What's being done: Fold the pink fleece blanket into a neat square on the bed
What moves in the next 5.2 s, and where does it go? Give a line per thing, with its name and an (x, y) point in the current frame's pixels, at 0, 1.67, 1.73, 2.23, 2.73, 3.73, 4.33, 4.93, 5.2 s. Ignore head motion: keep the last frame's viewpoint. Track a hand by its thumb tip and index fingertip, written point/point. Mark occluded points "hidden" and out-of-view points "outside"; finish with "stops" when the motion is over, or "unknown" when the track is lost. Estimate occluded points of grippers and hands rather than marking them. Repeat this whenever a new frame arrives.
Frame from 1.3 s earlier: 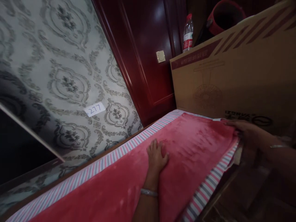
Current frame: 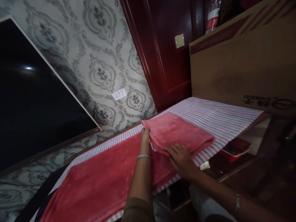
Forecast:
pink fleece blanket: (134, 163) (140, 164) (139, 164) (139, 166) (137, 165) (136, 156) (142, 157) stops
left hand: (152, 130)/(150, 127) (159, 152)/(152, 144) (159, 153)/(151, 144) (158, 150)/(149, 144) (156, 146)/(149, 140) unknown
right hand: (172, 154)/(164, 149) (173, 159)/(169, 159) (171, 157)/(168, 156) (167, 170)/(161, 164) (167, 168)/(161, 162) (168, 168)/(163, 167) (183, 142)/(181, 133) (184, 143)/(181, 134) (183, 138)/(181, 131)

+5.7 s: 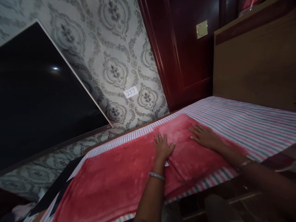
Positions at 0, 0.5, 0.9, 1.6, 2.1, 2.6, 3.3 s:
left hand: (174, 144)/(166, 135) (175, 144)/(166, 135) (174, 144)/(166, 136) (155, 132)/(155, 131) (155, 132)/(155, 131) (190, 162)/(181, 141) (193, 176)/(181, 152)
right hand: (191, 137)/(189, 129) (179, 122)/(177, 117) (179, 125)/(179, 121) (179, 125)/(179, 121) (179, 125)/(179, 121) (179, 125)/(179, 120) (198, 133)/(196, 126)

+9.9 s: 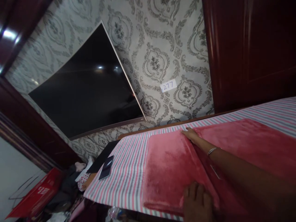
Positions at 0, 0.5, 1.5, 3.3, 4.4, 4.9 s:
pink fleece blanket: (207, 165) (208, 165) (215, 165) (214, 164) (213, 164) (216, 165)
left hand: (208, 201)/(212, 194) (164, 138)/(163, 135) (166, 141)/(163, 137) (187, 144)/(185, 137) (199, 133)/(196, 135) unknown
right hand: (179, 129)/(183, 129) (180, 131)/(181, 125) (186, 141)/(187, 133) (208, 189)/(194, 166) (240, 190)/(228, 168) (240, 202)/(224, 178)

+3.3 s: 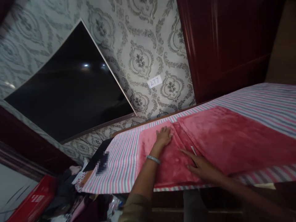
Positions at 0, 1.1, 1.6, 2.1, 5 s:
pink fleece blanket: (192, 146) (192, 146) (193, 146) (192, 144) (165, 154)
left hand: (171, 133)/(170, 127) (182, 123)/(179, 124) unknown
right hand: (187, 165)/(178, 149) (208, 161)/(201, 147) (209, 170)/(198, 155) (208, 173)/(196, 155) (150, 143)/(142, 135)

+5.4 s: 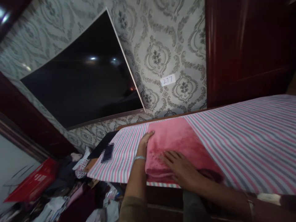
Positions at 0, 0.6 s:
right hand: (176, 176)/(159, 159) (176, 171)/(162, 164)

